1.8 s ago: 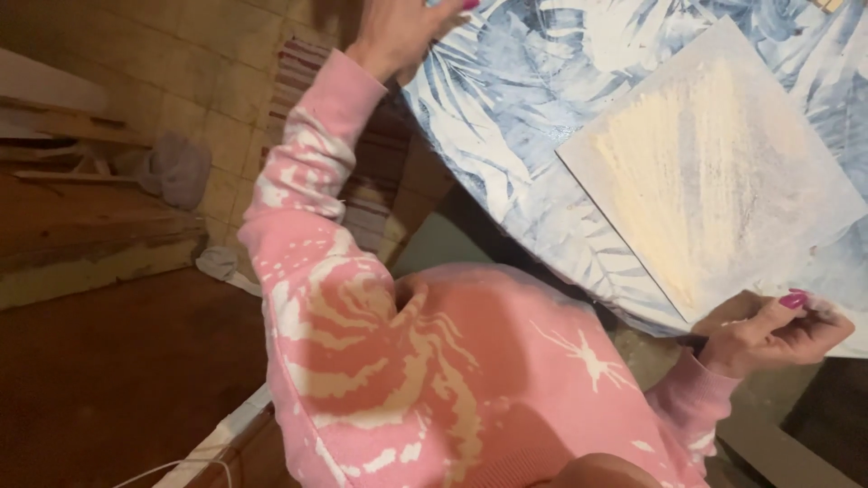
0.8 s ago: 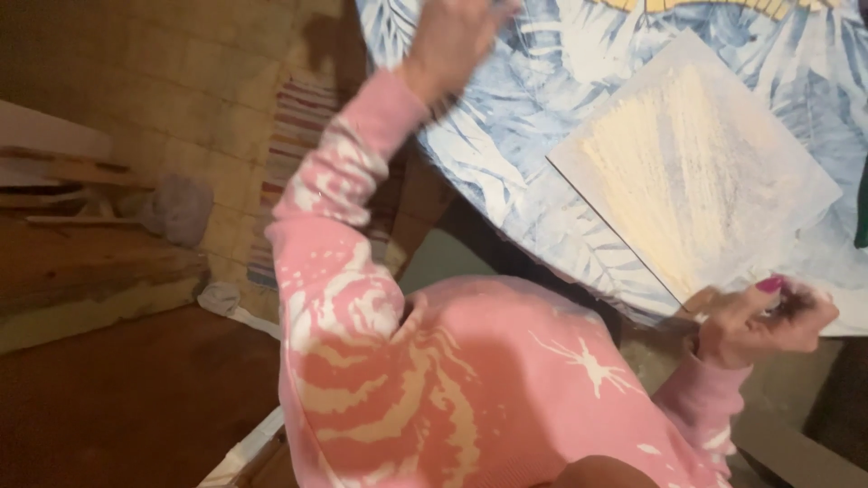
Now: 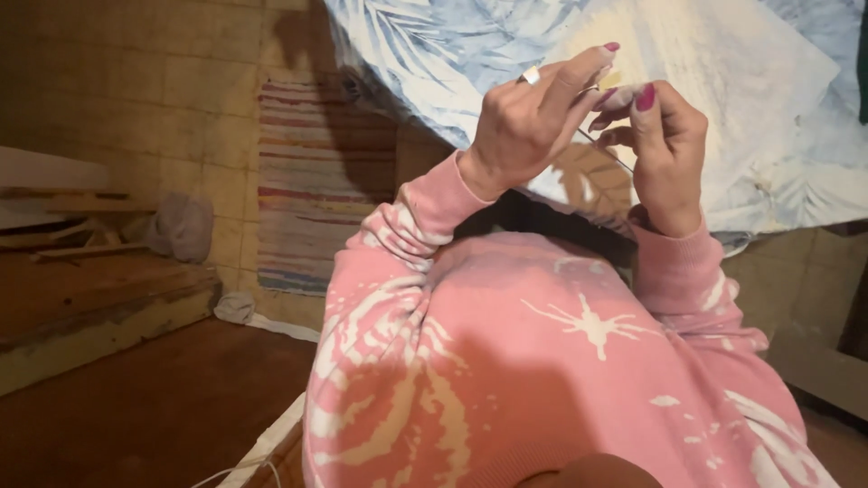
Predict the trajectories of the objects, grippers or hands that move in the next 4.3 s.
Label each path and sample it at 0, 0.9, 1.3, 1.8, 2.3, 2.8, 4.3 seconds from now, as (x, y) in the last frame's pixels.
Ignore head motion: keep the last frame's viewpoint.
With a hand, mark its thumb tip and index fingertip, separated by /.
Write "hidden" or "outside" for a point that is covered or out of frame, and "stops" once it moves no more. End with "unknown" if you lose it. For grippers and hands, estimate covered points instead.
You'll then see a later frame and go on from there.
small yellow pastel stick: (609, 81) (602, 110) (592, 118) hidden hidden hidden (626, 128)
left hand: (604, 90)/(607, 44) (593, 119)/(603, 87) (585, 124)/(595, 92) (588, 201)/(603, 119) (587, 205)/(596, 127) (588, 213)/(596, 129) (606, 140)/(616, 113)
right hand: (644, 91)/(616, 102) (619, 97)/(607, 115) (604, 111)/(598, 124) (658, 148)/(672, 150) (602, 90)/(612, 86) (586, 78)/(598, 82) (642, 123)/(632, 139)

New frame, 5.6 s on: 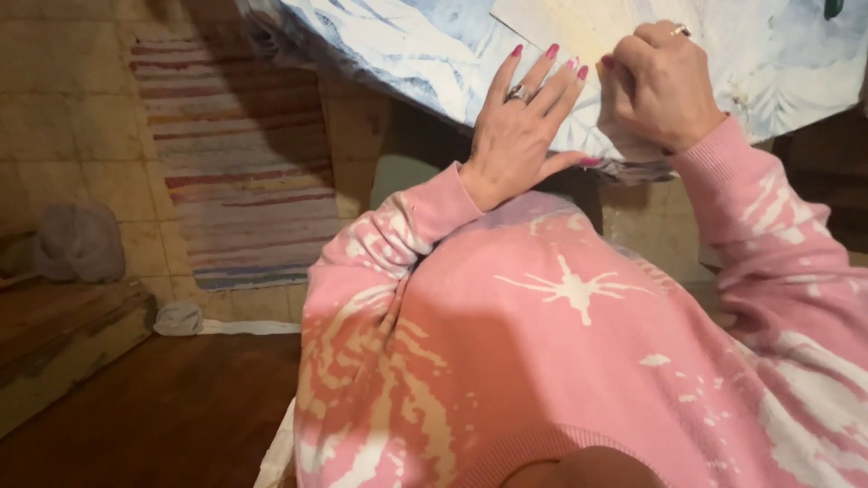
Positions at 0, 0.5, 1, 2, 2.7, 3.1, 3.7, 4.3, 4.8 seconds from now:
square painted board: (617, 20) (617, 20) (617, 20) (617, 20) (624, 20) (669, 11) outside stops
left hand: (581, 160)/(576, 79) (580, 163)/(574, 74) (575, 167)/(571, 86) (578, 166)/(574, 73) (592, 164)/(580, 69) (597, 130)/(594, 53) (619, 70)/(599, 86) (603, 72)/(607, 83) (602, 75)/(602, 84)
right hand: (611, 64)/(621, 68) (599, 56)/(613, 61) (557, 25)/(571, 16) (607, 66)/(620, 72) (642, 69)/(645, 80) (631, 58)/(619, 84) (618, 73)/(609, 99) (621, 79)/(608, 103) (616, 84)/(609, 109)

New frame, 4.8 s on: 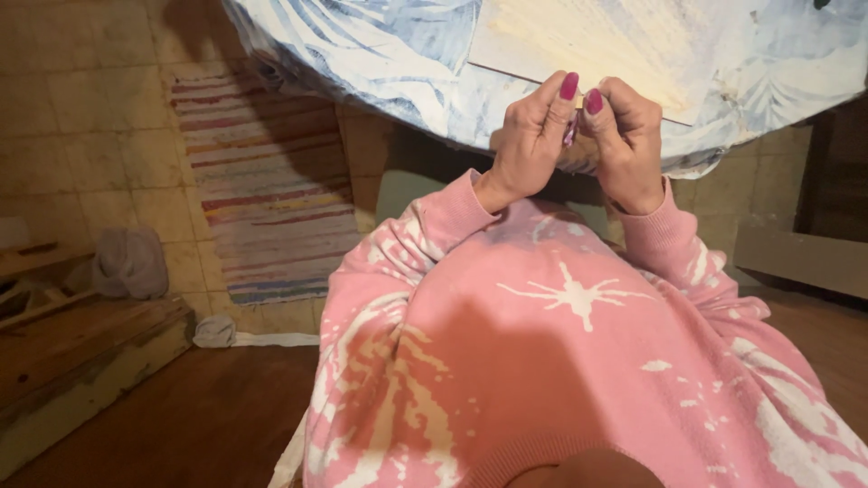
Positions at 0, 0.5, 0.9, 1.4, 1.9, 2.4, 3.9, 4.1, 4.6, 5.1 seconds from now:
left hand: (574, 90)/(578, 97) (528, 112)/(525, 76) (536, 129)/(499, 55) (532, 126)/(494, 52) (538, 113)/(515, 45) (555, 123)/(573, 75) (560, 150)/(554, 81) (563, 160)/(550, 87) (565, 179)/(549, 91) (563, 179)/(550, 88)
right hand: (589, 97)/(587, 120) (593, 70)/(596, 88) (542, 65)/(553, 62) (547, 64)/(551, 56) (598, 102)/(605, 111) (579, 92)/(580, 114) (589, 101)/(597, 105) (596, 95)/(613, 99) (592, 94)/(602, 96) (571, 79)/(586, 77)

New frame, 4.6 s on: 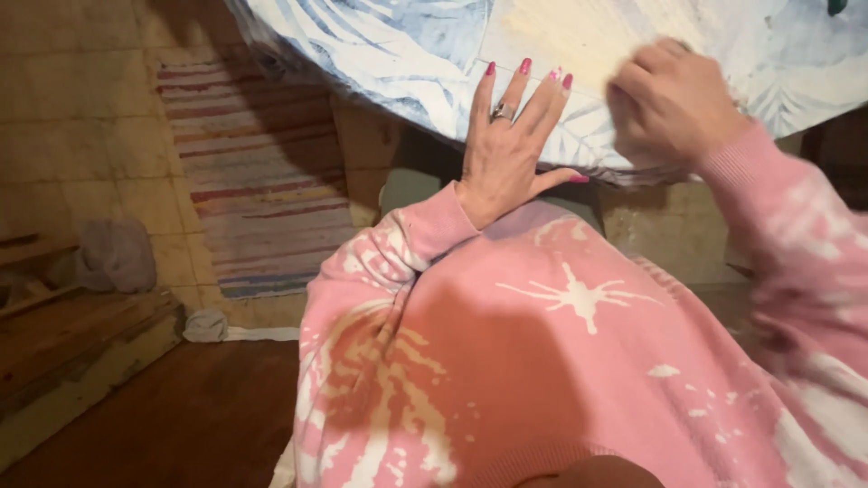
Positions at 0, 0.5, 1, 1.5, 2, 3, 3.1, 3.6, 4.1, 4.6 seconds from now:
left hand: (574, 178)/(558, 88) (572, 177)/(560, 86) (571, 176)/(559, 89) (588, 138)/(583, 67) (589, 122)/(601, 81) (586, 130)/(590, 80) (586, 137)/(584, 77) (584, 175)/(572, 94) (581, 176)/(569, 91) (577, 177)/(565, 87)
right hand: (602, 90)/(612, 92) (581, 76)/(595, 73) (553, 62)/(558, 49) (600, 101)/(604, 110) (604, 95)/(601, 107) (608, 95)/(606, 108) (613, 91)/(618, 100) (541, 30)/(551, 33) (582, 64)/(597, 67) (619, 87)/(629, 90)

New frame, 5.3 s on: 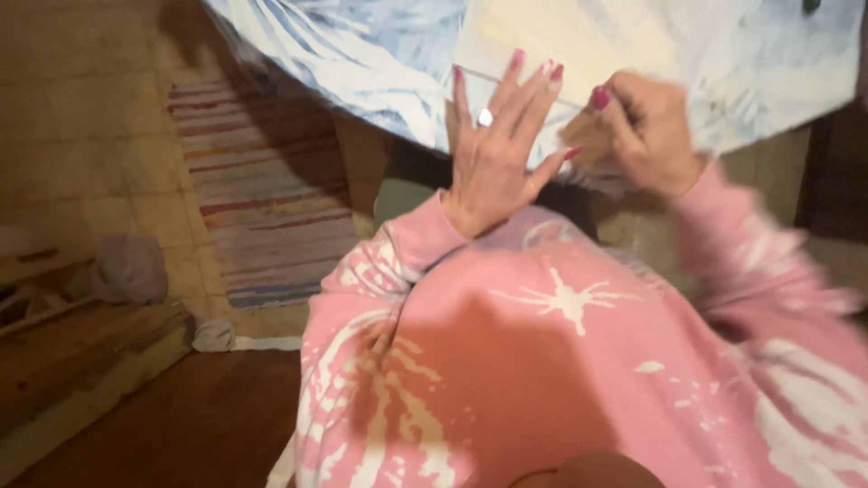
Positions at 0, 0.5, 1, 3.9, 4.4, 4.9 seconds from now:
left hand: (564, 155)/(555, 80) (546, 129)/(557, 79) (544, 132)/(554, 82) unknown
right hand: (593, 110)/(606, 121) (567, 91)/(559, 108) (590, 113)/(565, 116) (571, 90)/(573, 80) (570, 90)/(570, 81) (572, 77)/(570, 71)

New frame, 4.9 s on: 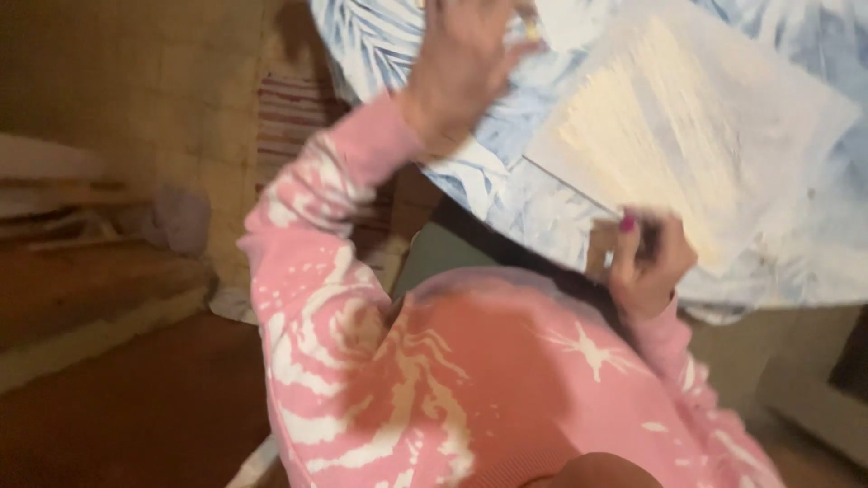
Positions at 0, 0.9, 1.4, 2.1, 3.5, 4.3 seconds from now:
small yellow pastel stick: (532, 30) (653, 220) (647, 223) hidden hidden (642, 228)
left hand: (540, 42)/(525, 15) (645, 229)/(669, 204) (638, 234)/(666, 212) (611, 281)/(637, 207) (602, 285)/(628, 205) (619, 237)/(649, 212)
right hand: (627, 217)/(627, 211) (664, 219)/(637, 209) (656, 223)/(641, 234) (683, 233)/(706, 244) (709, 268)/(715, 267) (647, 231)/(653, 237)

